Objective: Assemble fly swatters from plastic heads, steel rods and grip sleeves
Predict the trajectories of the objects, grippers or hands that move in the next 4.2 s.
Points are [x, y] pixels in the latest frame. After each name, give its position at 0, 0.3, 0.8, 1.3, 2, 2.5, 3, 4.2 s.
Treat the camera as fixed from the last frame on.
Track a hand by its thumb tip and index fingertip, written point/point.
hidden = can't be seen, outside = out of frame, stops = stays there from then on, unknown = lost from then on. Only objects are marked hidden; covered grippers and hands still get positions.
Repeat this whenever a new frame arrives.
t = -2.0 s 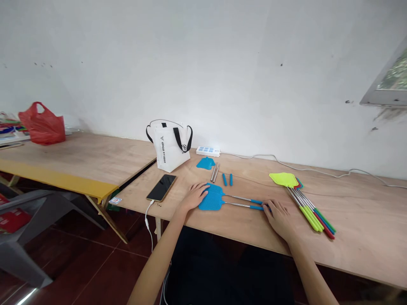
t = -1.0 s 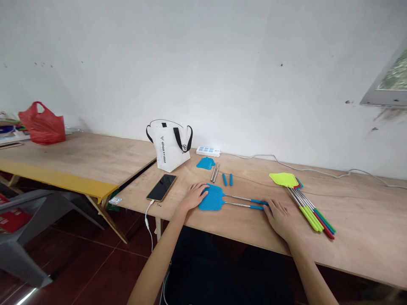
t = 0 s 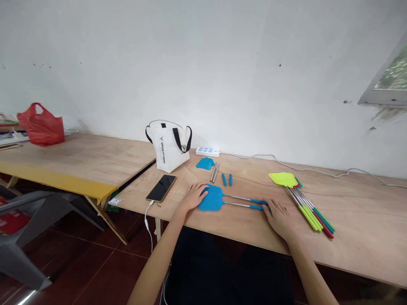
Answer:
pair of blue fly swatters: [225, 199] [225, 199] [226, 201] [225, 204] [283, 184] [285, 191] [284, 192] [288, 191]
right hand: [265, 207]/[262, 202] [265, 206]/[262, 202] [259, 209]/[258, 202] [259, 211]/[254, 209] [299, 204]/[299, 202] [294, 211]/[297, 208] [295, 208]/[296, 202] [297, 209]/[303, 205]

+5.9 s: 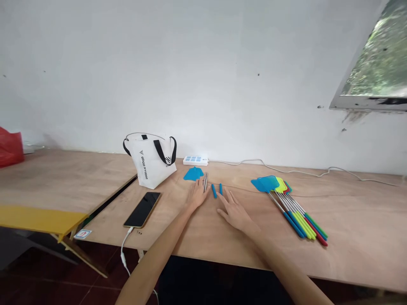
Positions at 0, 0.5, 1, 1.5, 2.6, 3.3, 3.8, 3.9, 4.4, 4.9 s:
blue plastic swatter heads: [193, 174] [194, 173] [192, 174] [192, 180] [205, 207] [178, 206] stops
steel rod: [207, 182] [207, 182] [207, 182] [207, 182] [224, 205] [221, 213] [219, 218] [216, 216] [213, 216] [212, 216]
steel rod: [205, 182] [205, 182] [205, 182] [205, 182] [222, 205] [219, 214] [219, 220] [215, 219] [206, 219] [207, 220]
blue grip sleeve: [214, 191] [215, 188] [215, 189] [215, 189] [228, 202] [225, 208] [241, 209] [245, 209] [241, 210] [239, 214]
blue grip sleeve: [221, 189] [221, 186] [220, 187] [220, 186] [235, 202] [233, 208] [247, 208] stops
left hand: [208, 187]/[205, 180] [199, 181]/[195, 174] [203, 173]/[197, 168] [201, 179]/[200, 177] [219, 207]/[219, 207] [201, 209]/[209, 200] [217, 220]/[219, 219] stops
right hand: [219, 210]/[217, 194] [212, 201]/[213, 191] [212, 201]/[212, 192] [214, 201]/[213, 192] [223, 213]/[222, 201] [229, 224]/[222, 213] [247, 217]/[242, 217] [250, 215]/[247, 215] [249, 216]/[246, 215] [249, 217]/[242, 213]

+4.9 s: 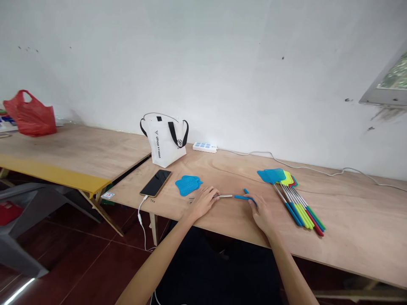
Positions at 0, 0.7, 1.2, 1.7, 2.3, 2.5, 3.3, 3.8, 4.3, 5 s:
steel rod: [216, 196] [217, 196] [214, 199] [207, 195] [206, 203] [204, 201] [204, 192] [205, 197] stops
blue grip sleeve: [241, 197] [242, 197] [237, 200] [230, 199] [229, 202] [226, 198] [226, 191] [227, 195] [226, 195] [229, 197]
blue grip sleeve: [246, 191] [246, 191] [246, 191] [246, 191] [246, 194] [247, 195] [242, 199] [243, 200] [241, 198] [233, 203]
left hand: [219, 197]/[220, 198] [220, 198]/[223, 198] [222, 202]/[224, 201] [219, 198]/[220, 201] [219, 208]/[224, 203] [216, 204]/[220, 200] [212, 195]/[219, 195] [219, 198]/[217, 200] [218, 197]/[218, 198] [221, 202]/[221, 202]
right hand: [250, 201]/[244, 197] [251, 199]/[245, 197] [245, 201]/[239, 201] [240, 203]/[233, 197] [247, 202]/[243, 197] [248, 202]/[245, 194] [248, 202]/[245, 201] [249, 202]/[245, 200] [248, 201]/[243, 199] [241, 204]/[234, 201]

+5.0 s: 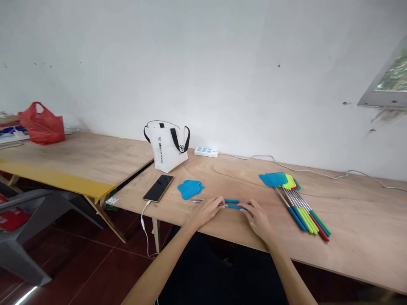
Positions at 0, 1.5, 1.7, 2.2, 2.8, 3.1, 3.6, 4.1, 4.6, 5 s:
steel rod: [209, 201] [220, 196] [226, 199] [225, 196] stops
steel rod: [212, 204] [221, 203] [223, 205] [222, 202] [221, 199] [221, 198] stops
blue grip sleeve: [231, 201] [238, 202] [243, 202] [244, 200] stops
blue grip sleeve: [235, 207] [242, 207] [242, 207] [241, 205] [243, 203] [244, 202] stops
left hand: [224, 206]/[223, 206] [218, 203]/[223, 203] [218, 205]/[226, 204] [215, 201]/[217, 199] [210, 197]/[214, 192] [209, 196]/[207, 194] [208, 195]/[210, 192] [207, 195]/[209, 191] stops
right hand: [243, 208]/[237, 206] [248, 209]/[242, 206] [248, 208]/[243, 206] [249, 209]/[241, 202] [249, 207]/[252, 198] [251, 206]/[252, 198] [253, 206]/[254, 203] [255, 206]/[256, 204] [256, 205]/[260, 204] [255, 206]/[258, 201]

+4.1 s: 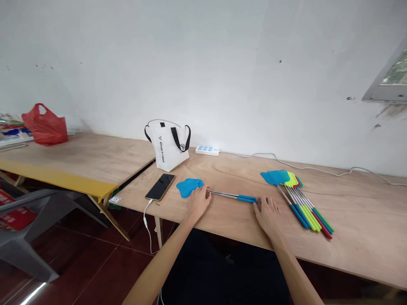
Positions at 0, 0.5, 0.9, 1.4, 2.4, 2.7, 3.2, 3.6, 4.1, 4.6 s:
blue grip sleeve: [246, 200] [247, 200] [248, 200] [248, 199] [249, 198] [250, 198] [250, 198] [249, 198] [248, 200] [242, 213]
left hand: [209, 193]/[210, 189] [210, 193]/[212, 188] [211, 192]/[212, 188] [212, 192]/[213, 187] [216, 192]/[215, 188] [217, 192]/[215, 186] [218, 193]/[216, 189] [216, 192]/[215, 190] [196, 191]/[193, 182] [195, 198]/[192, 183]
right hand: [256, 204]/[257, 202] [257, 203]/[262, 202] [256, 203]/[260, 199] [259, 204]/[261, 201] [257, 204]/[261, 198] [256, 204]/[261, 198] [256, 204]/[261, 198] [256, 204]/[261, 198] [253, 204]/[253, 194] [236, 210]/[232, 205]

